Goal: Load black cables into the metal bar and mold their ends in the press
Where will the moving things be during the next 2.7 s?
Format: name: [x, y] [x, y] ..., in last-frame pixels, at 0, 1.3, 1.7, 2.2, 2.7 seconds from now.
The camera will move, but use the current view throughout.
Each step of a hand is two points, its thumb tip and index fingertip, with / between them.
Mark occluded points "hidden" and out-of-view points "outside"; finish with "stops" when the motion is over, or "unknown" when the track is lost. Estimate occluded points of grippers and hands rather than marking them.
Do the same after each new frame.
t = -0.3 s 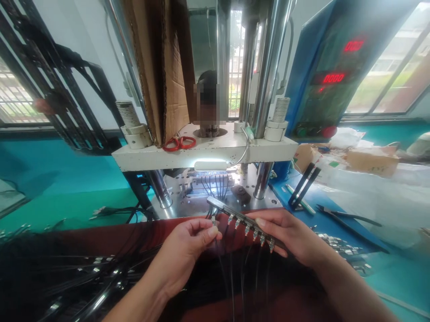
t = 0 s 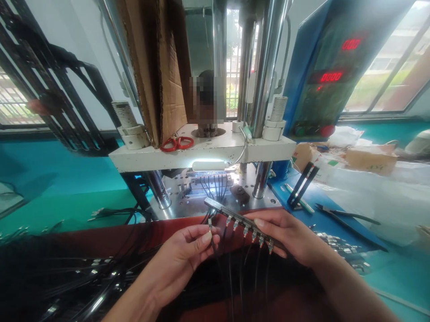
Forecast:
metal bar with connector slots: [243, 222] [238, 229] [238, 228] [238, 229] [256, 222]
bunch of black cables with metal plugs: [242, 268] [242, 273] [242, 273] [241, 274] [254, 254]
left hand: [215, 236]/[217, 230] [223, 233]/[221, 235] [223, 228]/[221, 235] [223, 223]/[222, 237] [219, 213]/[213, 217]
right hand: [255, 222]/[240, 215] [251, 229]/[237, 226] [251, 229]/[236, 225] [250, 230]/[236, 227] [271, 232]/[265, 232]

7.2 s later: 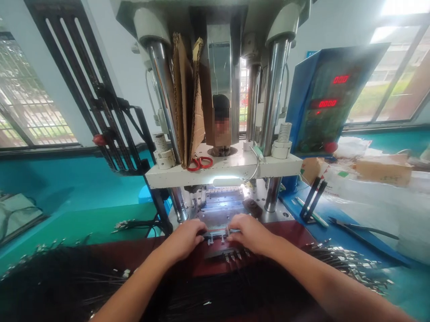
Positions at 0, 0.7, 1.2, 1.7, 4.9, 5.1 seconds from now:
metal bar with connector slots: [230, 252] [230, 252] [230, 252] [244, 249] hidden hidden
metal bar with connector slots: [218, 233] [223, 233] [232, 233] [226, 229] stops
bunch of black cables with metal plugs: [242, 279] [242, 279] [242, 279] [252, 276] [225, 253] [224, 254]
clear plastic molding runner: [218, 238] [230, 226] hidden hidden hidden hidden
left hand: [203, 238]/[209, 236] [207, 235]/[211, 237] [204, 241]/[209, 237] [209, 261]/[211, 257] [214, 200]/[217, 192] [213, 201]/[217, 191]
right hand: [230, 238]/[229, 236] [245, 227]/[241, 231] unknown

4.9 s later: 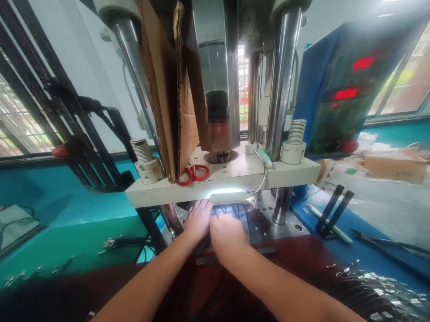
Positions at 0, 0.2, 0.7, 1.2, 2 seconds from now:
bunch of black cables with metal plugs: [228, 282] [227, 284] [226, 269] [226, 264] [231, 261]
left hand: [214, 213]/[217, 202] [212, 214]/[217, 201] [213, 213]/[221, 203] [213, 214]/[223, 203] [222, 211]/[228, 206]
right hand: [216, 227]/[214, 227] [219, 225]/[216, 227] [230, 220]/[226, 222] [228, 217]/[226, 221] [239, 215]/[234, 215]

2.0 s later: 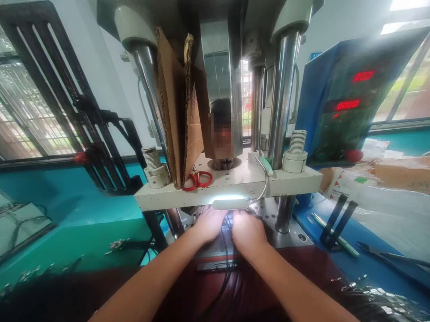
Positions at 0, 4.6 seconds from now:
left hand: [225, 217]/[230, 213] [216, 215]/[224, 207]
right hand: [241, 222]/[236, 221] [235, 210]/[237, 204]

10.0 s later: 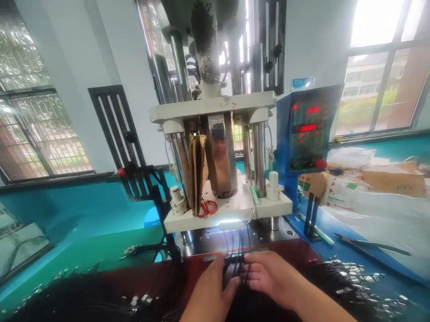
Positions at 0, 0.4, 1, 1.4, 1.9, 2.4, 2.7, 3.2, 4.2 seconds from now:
bunch of black cables with metal plugs: [234, 261] [209, 262] [203, 257] stops
handful of black cables: hidden hidden hidden [233, 290] [232, 288] [229, 284] [230, 286] [230, 293] [231, 298]
left hand: [237, 279]/[228, 253] outside/[271, 291] [226, 305]/[227, 292] [221, 291]/[222, 293] [223, 303]/[224, 301] outside/[218, 299] outside/[215, 307] outside/[215, 319] outside
right hand: [244, 254]/[239, 257] [226, 251]/[218, 253] [248, 285]/[240, 280] [247, 289]/[247, 293] [244, 286]/[241, 285] [245, 283]/[246, 291] [245, 287]/[245, 291] [248, 309]/[249, 297] [247, 299]/[248, 302]

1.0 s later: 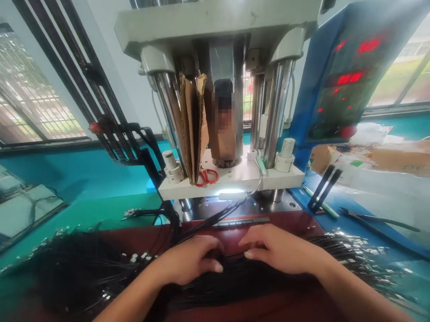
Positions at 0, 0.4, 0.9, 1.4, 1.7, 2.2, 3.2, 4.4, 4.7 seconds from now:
handful of black cables: hidden [232, 257] [230, 255] [228, 253] [229, 255] [229, 261] [229, 266] [246, 245] [253, 275]
left hand: [224, 272]/[225, 258] [219, 258]/[219, 259] [221, 268]/[222, 266] [217, 288]/[216, 266] [211, 312]/[213, 272] [210, 296]/[212, 282] [204, 300]/[211, 292] [195, 281]/[205, 274] outside
right hand: [248, 255]/[239, 249] [247, 257]/[246, 260] [243, 254]/[240, 254] [245, 253]/[246, 260] [245, 257]/[245, 261] [247, 278]/[248, 267] [247, 269]/[248, 271] [314, 240]/[293, 227] [323, 229]/[305, 226]

